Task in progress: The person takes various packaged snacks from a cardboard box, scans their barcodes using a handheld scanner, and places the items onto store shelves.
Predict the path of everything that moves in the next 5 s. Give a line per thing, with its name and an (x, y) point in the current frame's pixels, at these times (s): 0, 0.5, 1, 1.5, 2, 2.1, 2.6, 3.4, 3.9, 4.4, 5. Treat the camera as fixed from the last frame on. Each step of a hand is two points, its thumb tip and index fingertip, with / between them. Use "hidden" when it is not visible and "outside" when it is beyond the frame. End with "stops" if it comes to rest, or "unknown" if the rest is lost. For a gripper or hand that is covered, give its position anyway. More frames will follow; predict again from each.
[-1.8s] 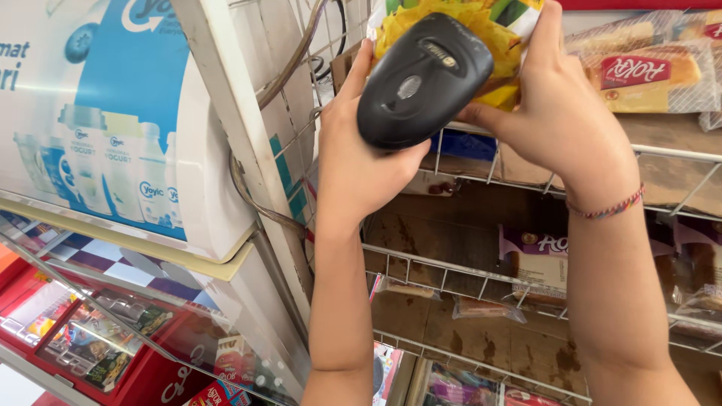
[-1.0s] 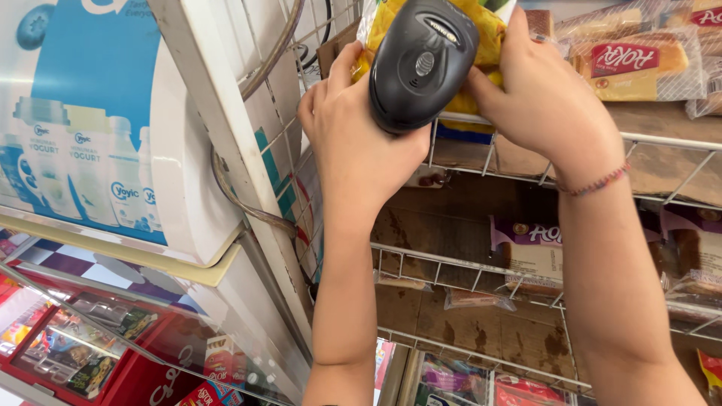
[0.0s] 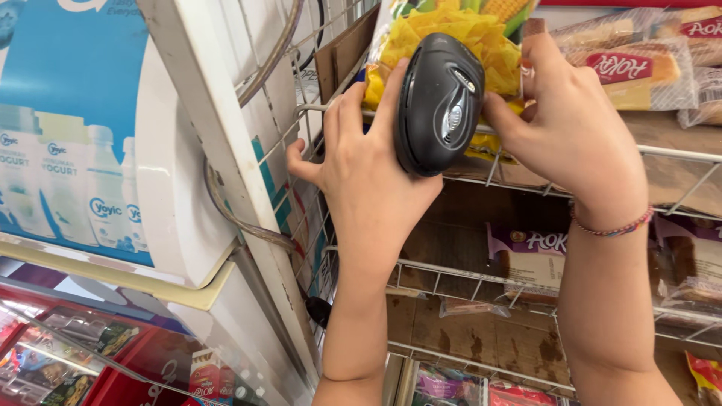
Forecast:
black handheld barcode scanner: (440, 104) (427, 137) (421, 375) outside outside outside outside outside outside outside outside
yellow corn chips bag: (457, 39) (440, 73) (436, 153) hidden hidden hidden hidden hidden hidden hidden hidden
left hand: (436, 171)/(400, 65) (442, 197)/(388, 104) outside/(398, 355) outside outside outside outside outside outside outside outside
right hand: (488, 100)/(512, 39) (470, 118)/(499, 80) (476, 201)/(476, 184) outside outside outside outside outside outside outside outside

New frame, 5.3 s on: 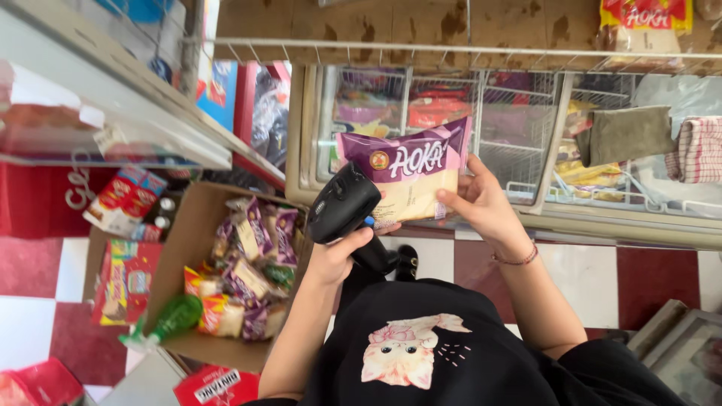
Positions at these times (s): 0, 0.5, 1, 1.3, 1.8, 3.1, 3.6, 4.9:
black handheld barcode scanner: (343, 205) (319, 184) (412, 122) (477, 122) outside (432, 88) (281, 263) (203, 314)
purple Aoka bread pack: (406, 171) (406, 91) outside outside outside hidden hidden hidden
purple Aoka bread pack: (273, 304) (273, 304) (273, 304) (273, 304) (273, 304) (273, 304) (273, 304) (236, 281)
left hand: (371, 234)/(368, 196) (356, 205)/(322, 141) (407, 82)/(393, 26) (474, 63)/outside outside (435, 106)/(392, 68) (299, 266)/(284, 264) (219, 318)/(216, 294)
right hand: (441, 194)/(450, 153) (445, 146)/(453, 94) outside outside outside outside (289, 230)/(278, 226) (264, 276)/(249, 278)

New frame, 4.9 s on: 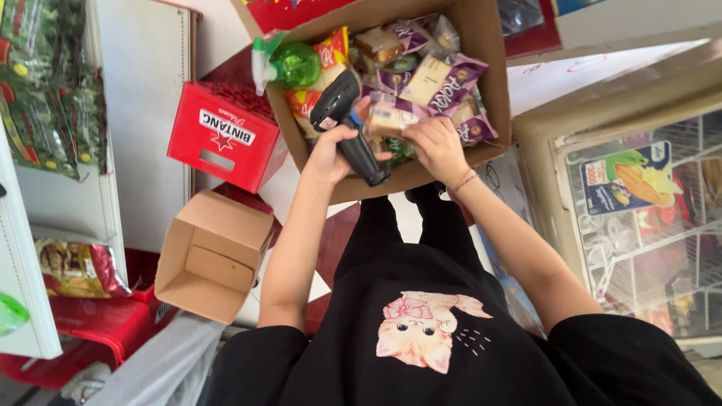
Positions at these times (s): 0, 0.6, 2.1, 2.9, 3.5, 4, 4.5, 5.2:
black handheld barcode scanner: (340, 107) (412, 142) (571, 256) (675, 258) outside outside outside outside
purple Aoka bread pack: (395, 115) (477, 137) (693, 204) outside hidden hidden hidden outside
left hand: (353, 134)/(365, 100) (420, 187)/(429, 145) (554, 287)/(613, 209) (638, 303)/(692, 268) outside unknown
right hand: (415, 140)/(408, 129) (504, 152)/(503, 123) (539, 236)/(577, 195) (713, 329)/outside outside outside outside outside

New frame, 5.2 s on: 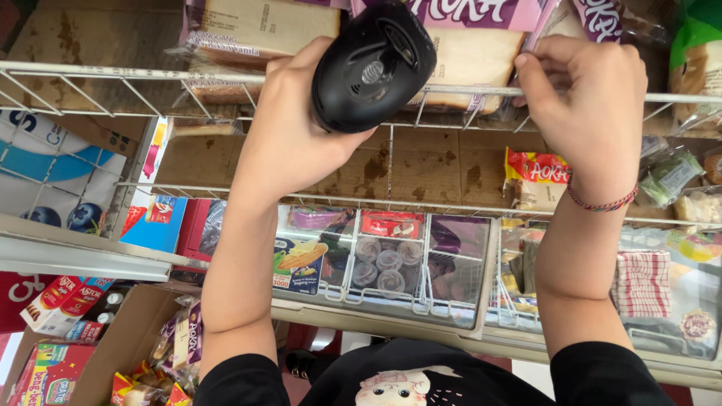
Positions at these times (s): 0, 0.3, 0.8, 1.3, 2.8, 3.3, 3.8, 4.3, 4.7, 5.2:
black handheld barcode scanner: (372, 68) (353, 82) (243, 283) outside outside (134, 400) outside (207, 389) (258, 392) (275, 340)
purple Aoka bread pack: (188, 337) (188, 337) (188, 337) (188, 337) outside (171, 374) (182, 352) (255, 321) (256, 326) (292, 311)
left hand: (375, 119)/(364, 64) (357, 127)/(342, 73) (264, 312)/(228, 277) outside outside/(132, 398) outside/(160, 379) outside outside/(208, 391) outside/(238, 348) (290, 381)/(290, 343)
right hand: (528, 57)/(529, 59) (527, 70)/(541, 52) (344, 238)/(359, 233) (203, 347)/(192, 340) (174, 370)/(162, 383) (189, 347)/(178, 340) (226, 358)/(223, 338) (276, 335)/(270, 319) (287, 367)/(286, 332) (292, 387)/(299, 342)

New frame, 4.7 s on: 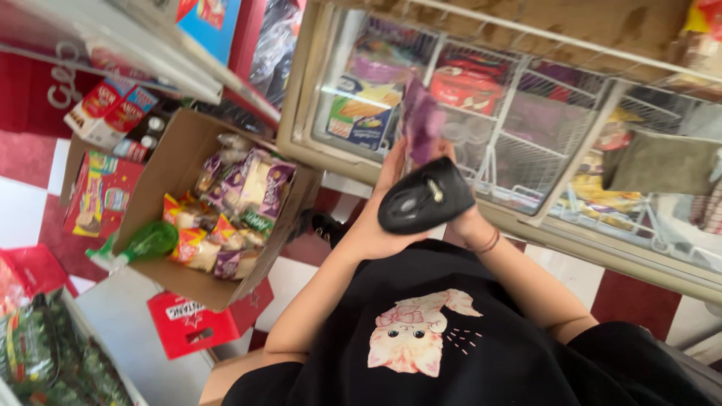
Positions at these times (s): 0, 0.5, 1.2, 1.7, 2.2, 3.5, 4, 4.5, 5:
black handheld barcode scanner: (424, 196) (423, 151) (599, 65) outside outside (311, 170) (252, 201) (265, 189) (199, 191)
purple Aoka bread pack: (422, 122) (482, 103) outside outside outside hidden hidden hidden hidden
purple Aoka bread pack: (266, 186) (266, 186) (266, 186) (266, 186) (266, 186) (266, 186) (278, 177) (290, 174) (258, 155)
left hand: (428, 229)/(403, 143) (437, 198)/(439, 159) (601, 128)/outside outside outside (330, 184)/(317, 176) (267, 208)/(260, 205) (280, 202)/(277, 197) (222, 214)/(218, 180)
right hand: (433, 184)/(423, 151) (481, 190)/(486, 145) outside outside outside (365, 145)/(359, 137) (299, 175)/(291, 162) (300, 165)/(309, 159) (289, 161)/(284, 142)

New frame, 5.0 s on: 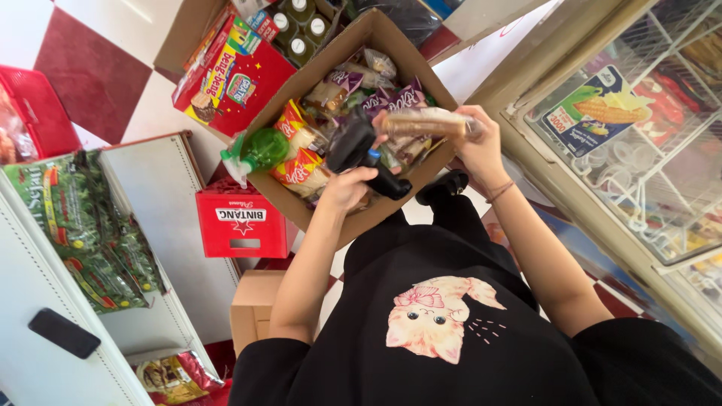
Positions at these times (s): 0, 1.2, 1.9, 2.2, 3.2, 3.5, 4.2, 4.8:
black handheld barcode scanner: (354, 143) (438, 157) (608, 194) (676, 233) (618, 170) (627, 161) (648, 168) outside
purple Aoka bread pack: (426, 124) (549, 140) (714, 147) outside outside outside outside hidden
left hand: (372, 176)/(375, 137) (456, 184)/(448, 165) (619, 219)/(617, 191) (668, 264)/(703, 193) (617, 220)/(648, 151) (621, 207)/(638, 154) (655, 219)/(682, 145) unknown
right hand: (444, 136)/(450, 116) (551, 147)/(558, 130) outside/(703, 143) (716, 201)/(667, 148) outside outside outside outside

